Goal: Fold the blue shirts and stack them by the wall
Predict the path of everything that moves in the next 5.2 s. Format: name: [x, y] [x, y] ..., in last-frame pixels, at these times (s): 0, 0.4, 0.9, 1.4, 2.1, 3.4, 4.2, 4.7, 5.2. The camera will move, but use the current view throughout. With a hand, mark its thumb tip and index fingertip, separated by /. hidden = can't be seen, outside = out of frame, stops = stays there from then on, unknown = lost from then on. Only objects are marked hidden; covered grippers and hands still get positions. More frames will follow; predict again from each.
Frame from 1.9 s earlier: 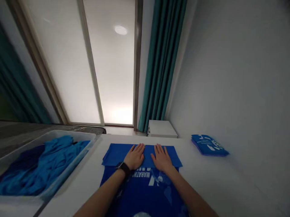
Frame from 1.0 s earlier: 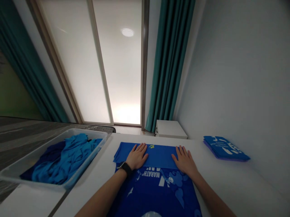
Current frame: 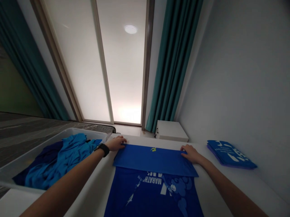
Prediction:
royal blue marathon T-shirt: [154, 178] [154, 176] [154, 175] [155, 172] [153, 186] [153, 184] [152, 184] stops
left hand: [124, 146]/[127, 143] [124, 146]/[123, 146] [125, 143]/[124, 143] [122, 137]/[119, 138] [108, 178]/[105, 184] [119, 153]/[119, 154] [113, 157]/[115, 150] [112, 156]/[114, 152] [112, 160]/[113, 154]
right hand: [183, 154]/[181, 151] [184, 154]/[185, 155] [186, 151]/[186, 152] [192, 146]/[189, 147] [206, 188]/[203, 190] [192, 164]/[188, 161] [196, 177]/[194, 168] [195, 182]/[194, 172] [160, 206]/[158, 185]

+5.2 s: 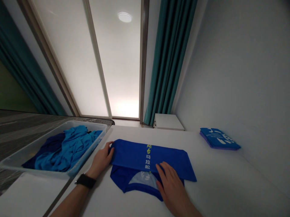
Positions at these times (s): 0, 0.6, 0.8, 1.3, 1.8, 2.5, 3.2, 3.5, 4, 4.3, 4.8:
left hand: [114, 147]/[114, 142] [114, 150]/[116, 146] [113, 150]/[115, 146] [113, 149]/[115, 146] [115, 148]/[116, 142] [153, 167]/[153, 153] [134, 158]/[135, 147] [134, 159]/[135, 148] [131, 145]/[133, 144] [127, 144]/[124, 146] [124, 145]/[118, 147]
right hand: [157, 180]/[155, 165] [154, 189]/[149, 170] [153, 190]/[149, 170] unknown

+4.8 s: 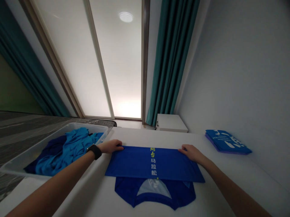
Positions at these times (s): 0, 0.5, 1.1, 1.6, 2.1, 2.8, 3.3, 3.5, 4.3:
left hand: [125, 148]/[120, 151] [122, 146]/[119, 150] [121, 146]/[121, 148] [119, 144]/[122, 146] [121, 148]/[122, 147] [120, 148]/[123, 146] [120, 148]/[123, 145] [119, 147]/[122, 144] [122, 146]/[122, 148]
right hand: [179, 149]/[183, 153] [185, 150]/[182, 150] [189, 154]/[185, 149] [188, 154]/[184, 150] [166, 164]/[160, 161] [114, 209]/[108, 185] [114, 208]/[108, 184] [125, 187]/[117, 174] [150, 169]/[144, 161]

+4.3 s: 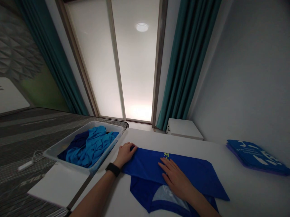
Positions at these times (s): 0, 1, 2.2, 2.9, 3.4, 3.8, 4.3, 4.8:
royal blue marathon T-shirt: [169, 175] [169, 175] [168, 175] [170, 177] [170, 177] [170, 177] [169, 178] [167, 167]
left hand: [135, 146]/[136, 148] [149, 161]/[150, 151] outside/[225, 202] outside/[228, 211] [162, 176]/[169, 164] [148, 164]/[152, 153] [145, 154]/[146, 150] [139, 145]/[138, 145]
right hand: [163, 174]/[158, 164] [167, 172]/[161, 163] [220, 184]/[215, 175] [223, 186]/[215, 178] [185, 173]/[181, 160] [188, 169]/[185, 158] [192, 164]/[188, 159] [198, 155]/[196, 155]

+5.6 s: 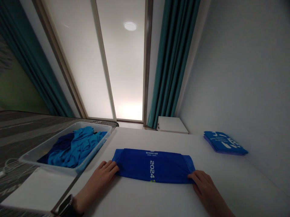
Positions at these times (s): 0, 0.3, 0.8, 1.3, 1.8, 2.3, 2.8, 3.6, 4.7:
royal blue marathon T-shirt: [153, 166] [152, 167] [153, 167] [153, 167] [153, 167] [153, 167] [153, 169] [152, 150] [152, 162]
left hand: [112, 171]/[117, 173] [112, 172]/[118, 172] [121, 171]/[126, 167] [152, 170]/[155, 157] [138, 162]/[139, 152] [131, 156]/[135, 148] [127, 153]/[129, 151] [122, 155]/[126, 155] [118, 175]/[121, 170]
right hand: [196, 183]/[188, 178] [197, 186]/[188, 181] [189, 182]/[182, 179] [153, 164]/[152, 154] [151, 165]/[152, 153] [157, 161]/[155, 152] [178, 162]/[176, 160] [187, 158]/[181, 157] [195, 188]/[188, 176]

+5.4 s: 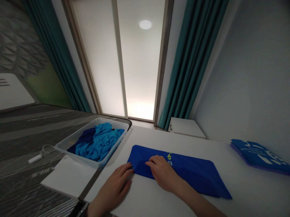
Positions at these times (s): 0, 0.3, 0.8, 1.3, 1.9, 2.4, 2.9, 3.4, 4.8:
left hand: [129, 181]/[136, 171] [129, 182]/[136, 171] [125, 174]/[130, 172] [125, 168]/[131, 164] [133, 146]/[135, 144] [134, 144]/[135, 146] [133, 146]/[136, 147] [134, 146]/[136, 146] [139, 148]/[141, 146]
right hand: [154, 168]/[145, 165] [139, 147]/[136, 146] [136, 145]/[138, 146] [144, 145]/[143, 146] [140, 150]/[137, 148] [146, 149]/[144, 147] [140, 150]/[137, 144] [140, 151]/[136, 150] [144, 148]/[141, 149]

